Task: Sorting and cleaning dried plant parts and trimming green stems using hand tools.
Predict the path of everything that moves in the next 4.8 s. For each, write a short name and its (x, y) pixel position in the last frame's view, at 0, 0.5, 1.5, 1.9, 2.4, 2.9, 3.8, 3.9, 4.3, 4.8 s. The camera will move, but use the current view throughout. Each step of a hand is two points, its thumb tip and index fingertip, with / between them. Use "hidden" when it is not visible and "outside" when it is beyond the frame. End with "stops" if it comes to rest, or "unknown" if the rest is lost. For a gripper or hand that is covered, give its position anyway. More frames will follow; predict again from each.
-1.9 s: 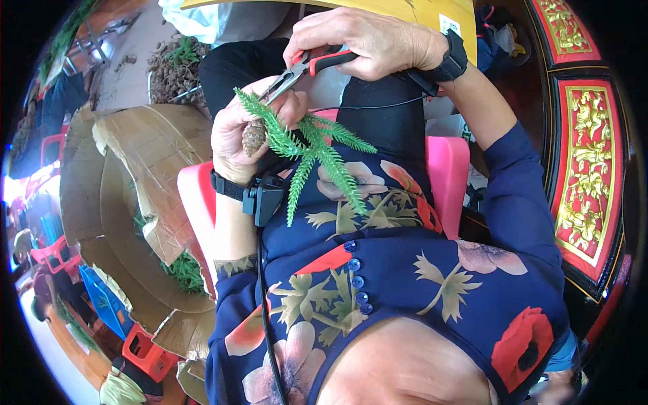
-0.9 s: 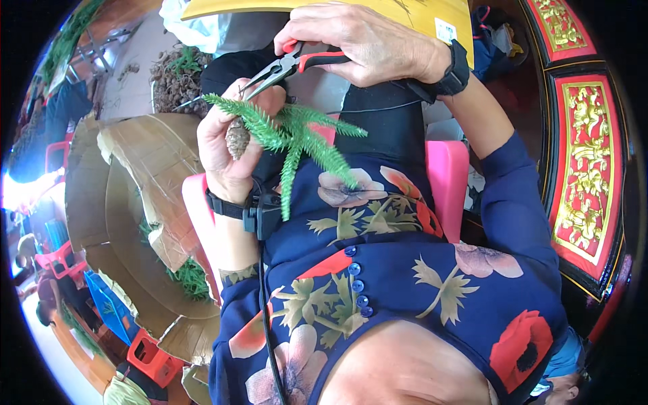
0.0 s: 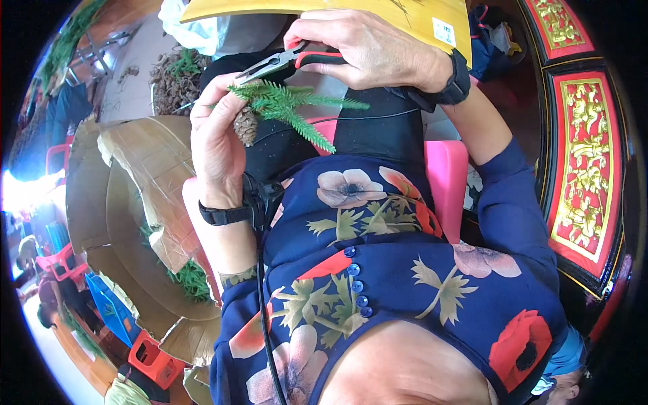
red and black needle-nose pliers: (294, 57) (300, 54) (285, 67) (281, 66) (283, 70) (277, 67) (271, 63) (265, 46) (274, 68) (278, 71)
green pine sprig with cone attached: (275, 105) (278, 98) (252, 89) (253, 87) (253, 88) (260, 98) (249, 93) stops
left hand: (237, 93)/(241, 76) (258, 86)/(256, 75) (240, 77)/(238, 71) (237, 75)/(234, 71) (238, 77)/(237, 70) (238, 78)/(240, 75) (234, 79)/(229, 75) (232, 79)/(226, 75) (228, 75)/(222, 70) (235, 78)/(228, 72)
right hand: (303, 62)/(297, 46) (309, 65)/(312, 50) (300, 82)/(312, 75) (294, 81)/(306, 76) (296, 86)/(307, 78) (297, 80)/(309, 69) (304, 78)/(299, 74) (301, 74)/(292, 70) (303, 86)/(296, 79) (310, 93)/(301, 86)

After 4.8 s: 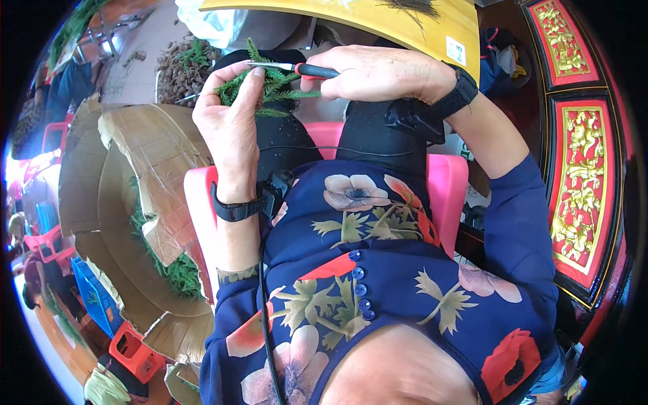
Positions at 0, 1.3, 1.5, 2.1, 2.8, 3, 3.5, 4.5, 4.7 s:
red and black needle-nose pliers: (298, 69) (296, 64) (298, 67) (303, 70) (308, 60) (308, 66) (309, 64) stops
green pine sprig with cone attached: (267, 86) (272, 94) (276, 97) (282, 104) (280, 95) (281, 95) (280, 95) (276, 92) (279, 88)
left hand: (256, 70)/(249, 63) (256, 69)/(248, 60) (255, 73)/(251, 64) (261, 80)/(263, 68) (250, 74)/(260, 62) (252, 74)/(261, 63) (252, 73)/(257, 57) (258, 73)/(248, 54) (259, 71)/(252, 52)
right hand: (327, 94)/(317, 87) (325, 86)/(318, 74) (328, 86)/(319, 74) (321, 88)/(328, 82) (324, 77)/(326, 69) (327, 80)/(328, 71) (331, 79)/(325, 66) (327, 77)/(325, 66) (321, 78)/(322, 69)

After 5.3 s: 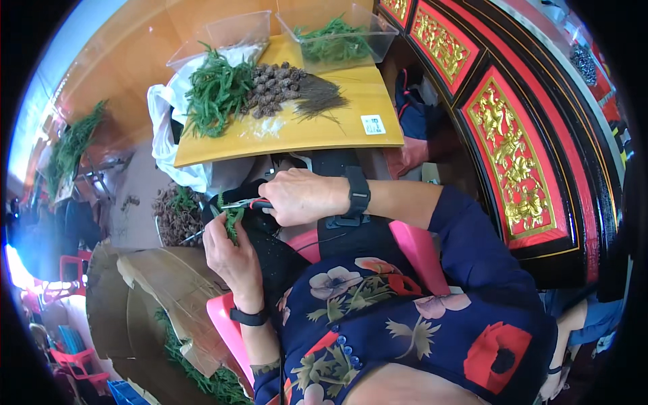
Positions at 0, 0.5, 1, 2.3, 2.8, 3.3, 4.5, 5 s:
red and black needle-nose pliers: (253, 204) (329, 6) (375, 100) (373, 102) (372, 105) stops
green pine sprig with cone attached: (232, 217) (296, 12) hidden hidden hidden hidden hidden hidden
small brown pine cone: hidden hidden hidden (266, 160) (258, 201) (238, 211) (240, 203) (247, 201)
left hand: (239, 222)/(225, 215) (252, 217)/(218, 202) (266, 152)/(259, 137) (257, 163)/(264, 153) (241, 208)/(253, 193) (229, 218)/(236, 199) (227, 205)/(235, 188) (232, 204)/(238, 187)
right hand: (272, 213)/(280, 203) (321, 23)/(329, 26) (366, 110)/(383, 91) (362, 117)/(364, 117) (325, 111)/(328, 113) (276, 179)/(273, 174) (259, 193)/(257, 188) (264, 199)/(262, 194)

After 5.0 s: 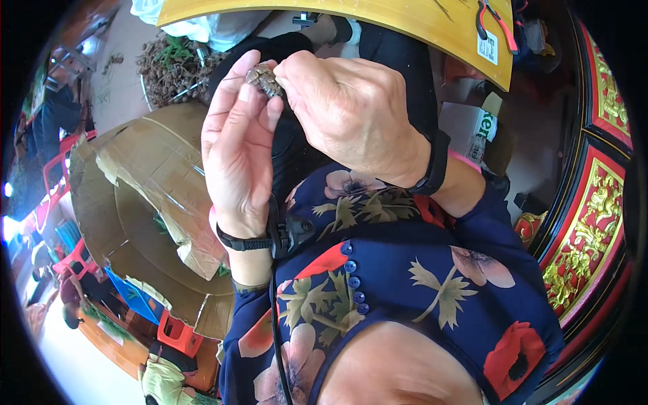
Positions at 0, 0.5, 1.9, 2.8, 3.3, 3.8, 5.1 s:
small brown pine cone: (264, 81) (268, 88) (277, 119) (282, 113) (290, 97) (275, 99) (273, 90)
thin brown wire: (273, 74) (275, 83) (260, 104) (277, 85) (289, 76) (274, 77) (277, 76)
left hand: (239, 89)/(250, 57) (237, 95)/(251, 62) (246, 111)/(274, 101) (274, 100)/(282, 78) (283, 88)/(303, 91) (264, 88)/(275, 96) (280, 86)/(291, 92)
right hand: (293, 80)/(293, 77) (293, 81)/(292, 76) (301, 85)/(300, 79) (293, 90)/(278, 88) (295, 68)/(286, 73) (298, 72)/(292, 65) (309, 74)/(299, 68)

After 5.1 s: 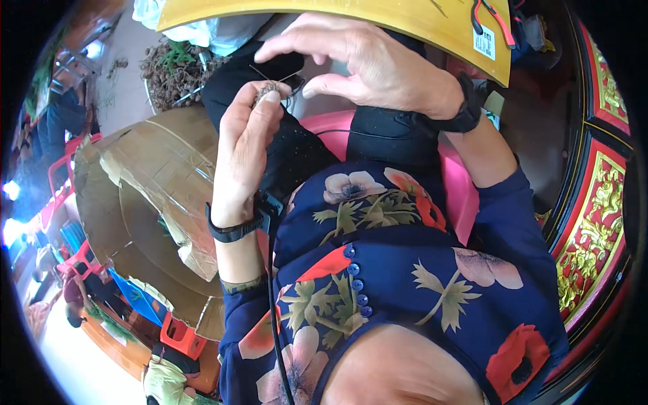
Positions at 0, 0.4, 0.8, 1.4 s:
small brown pine cone: (269, 95) (293, 107) (300, 67) (295, 78)
thin brown wire: (273, 81) (295, 90) hidden hidden
left hand: (276, 91)/(288, 97) (282, 92)/(303, 104) (284, 58)/(311, 70) (285, 68)/(305, 79)
right hand: (303, 79)/(293, 73) (307, 78)/(299, 79) (308, 59)/(299, 62) (308, 64)/(301, 57)

